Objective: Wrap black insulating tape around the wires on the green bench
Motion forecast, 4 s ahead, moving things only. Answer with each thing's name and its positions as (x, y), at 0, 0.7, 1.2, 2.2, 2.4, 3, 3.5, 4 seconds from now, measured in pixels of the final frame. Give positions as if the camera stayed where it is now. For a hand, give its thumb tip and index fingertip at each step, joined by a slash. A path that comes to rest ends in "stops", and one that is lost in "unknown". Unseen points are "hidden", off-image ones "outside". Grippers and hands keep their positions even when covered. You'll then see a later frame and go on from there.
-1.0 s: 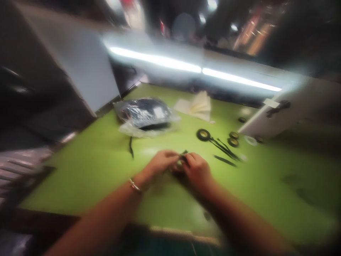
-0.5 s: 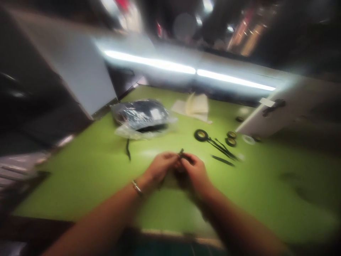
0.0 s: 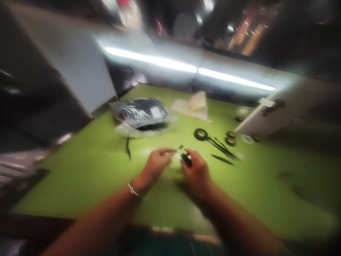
black insulating tape roll: (186, 161) (186, 161) (185, 161) (183, 164) (184, 166) (189, 170) (186, 171) (185, 170)
thin wire bundle: (176, 151) (179, 158) (179, 156) (172, 150) (177, 153) (180, 151) (184, 155) (183, 155)
left hand: (176, 153)/(177, 152) (181, 159)/(179, 150) (181, 158)/(182, 157) (178, 155)/(177, 158) (180, 157)/(178, 160) (178, 154)/(182, 154) (183, 158)/(179, 149) (183, 159)/(183, 157)
right hand: (183, 160)/(183, 151) (182, 161)/(186, 146) (182, 163)/(184, 149) (180, 166)/(180, 153) (183, 161)/(179, 157) (188, 156)/(187, 159) (183, 158)/(182, 160) (184, 159)/(181, 161)

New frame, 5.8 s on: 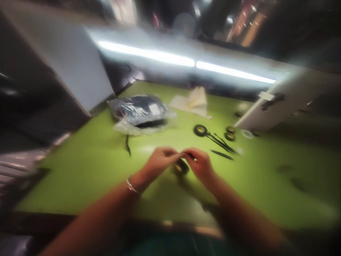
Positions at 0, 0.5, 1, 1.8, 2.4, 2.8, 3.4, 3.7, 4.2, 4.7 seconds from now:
black insulating tape roll: (182, 166) (180, 167) (178, 174) (176, 169) (179, 170) (179, 171) (177, 171) (178, 169) (177, 172) (177, 173)
left hand: (182, 156)/(182, 159) (177, 156)/(181, 158) (179, 160)/(179, 162) (177, 155)/(178, 158) (176, 159)/(180, 159) (180, 161)/(180, 162) (180, 158)/(177, 164) (178, 157)/(178, 161) (180, 160)/(178, 162) (179, 163)/(179, 164)
right hand: (184, 154)/(181, 155) (184, 157)/(180, 156) (185, 157)/(180, 158) (189, 154)/(184, 148) (185, 157)/(183, 161) (184, 158)/(181, 161) (185, 159)/(179, 159) (183, 159)/(179, 157) (185, 157)/(183, 162) (186, 159)/(182, 162)

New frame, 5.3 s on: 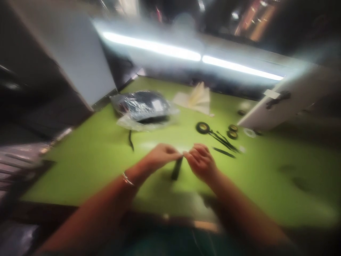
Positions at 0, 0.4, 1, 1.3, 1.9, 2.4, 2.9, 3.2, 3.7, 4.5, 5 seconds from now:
black insulating tape roll: (176, 170) (180, 166) (184, 156) (183, 167) (178, 170) (176, 171) (173, 172) (175, 169) (173, 171) (173, 171) (176, 169)
thin wire bundle: (183, 154) (181, 152) (184, 147) (181, 150) (179, 150) (179, 149) (177, 151) (177, 150) (179, 152) stops
left hand: (183, 154)/(179, 159) (182, 153)/(181, 158) (188, 154)/(187, 151) (188, 155)/(190, 152) (189, 155)/(190, 153) (185, 156)/(187, 157) (184, 152)/(181, 159) (183, 151)/(181, 160) (186, 157)/(187, 158) (182, 148)/(184, 156) (188, 151)/(187, 157)
right hand: (187, 156)/(182, 156) (188, 155)/(182, 153) (195, 150)/(191, 151) (193, 152)/(188, 153) (190, 154)/(186, 152) (189, 154)/(185, 150) (186, 157)/(182, 156) (187, 156)/(184, 156) (190, 155)/(188, 157) (191, 156)/(186, 155) (189, 157)/(185, 159)

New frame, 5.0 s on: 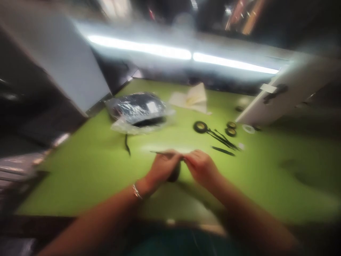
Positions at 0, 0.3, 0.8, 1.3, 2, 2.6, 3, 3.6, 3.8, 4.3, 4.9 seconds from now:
black insulating tape roll: (174, 172) (179, 174) (175, 175) (189, 154) (180, 171) (182, 172) (182, 172) (181, 170) (182, 171) (182, 171) (185, 164)
thin wire bundle: (176, 155) (179, 155) (177, 153) (181, 151) (181, 158) (182, 159) (182, 158) (183, 158) (184, 158) (182, 158) (184, 152)
left hand: (184, 153)/(184, 159) (187, 158)/(186, 160) (180, 152)/(181, 161) (177, 154)/(170, 164) (178, 159)/(182, 160) (180, 160)/(182, 162) (183, 157)/(180, 164) (181, 160)/(183, 159) (180, 160)/(183, 162) (179, 162)/(183, 163) (177, 157)/(177, 148)
right hand: (186, 159)/(182, 161) (188, 156)/(186, 159) (188, 156)/(185, 158) (195, 152)/(189, 152) (185, 159)/(185, 162) (188, 158)/(188, 164) (190, 158)/(187, 162) (187, 161)/(183, 158) (189, 158)/(188, 164) (188, 159)/(185, 165) (192, 154)/(191, 158)

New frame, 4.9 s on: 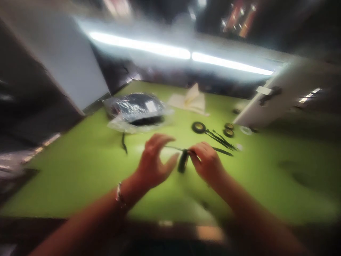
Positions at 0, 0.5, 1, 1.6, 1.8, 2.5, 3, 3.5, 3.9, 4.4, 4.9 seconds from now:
black insulating tape roll: (183, 162) (188, 165) (188, 173) (184, 161) (181, 170) (180, 188) (170, 183) (170, 180) (169, 178) (172, 177) (171, 181)
thin wire bundle: (182, 149) (178, 152) (194, 140) (179, 149) (177, 150) (176, 155) (174, 152) (173, 153) (176, 154) (178, 154) (175, 152)
left hand: (175, 154)/(175, 145) (189, 158)/(191, 167) (194, 176)/(186, 179) (185, 157)/(181, 142) (186, 158)/(189, 154) (189, 162)/(190, 163) (180, 152)/(182, 165) (182, 154)/(180, 166) (186, 155)/(184, 163) (184, 157)/(185, 161) (178, 157)/(179, 163)
right hand: (191, 152)/(189, 156) (190, 154)/(187, 158) (204, 142)/(202, 145) (192, 152)/(189, 155) (190, 155)/(187, 157) (192, 158)/(188, 159) (191, 158)/(183, 157) (188, 160)/(183, 157) (188, 159)/(185, 161) (190, 157)/(188, 160) (189, 160)/(183, 158)

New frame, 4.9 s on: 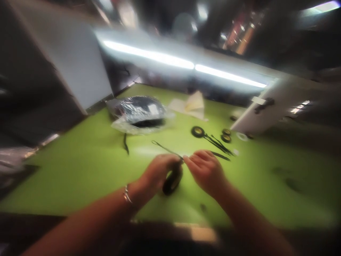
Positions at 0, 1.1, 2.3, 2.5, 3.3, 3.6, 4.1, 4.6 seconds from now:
black insulating tape roll: (172, 181) (171, 182) (170, 184) (171, 185) (169, 179) (170, 178) (179, 181) (168, 177)
left hand: (179, 159)/(180, 164) (179, 152)/(180, 165) (179, 153)/(183, 166) (180, 153)/(182, 165) (183, 157)/(183, 160) (185, 159)/(184, 159) (183, 165)/(186, 160) (181, 152)/(181, 164)
right hand: (189, 162)/(183, 160) (188, 161)/(185, 164) (189, 161)/(188, 167) (190, 161)/(188, 167) (188, 162)/(186, 158) (187, 162)/(181, 158) (188, 158)/(186, 161) (187, 159)/(185, 161)

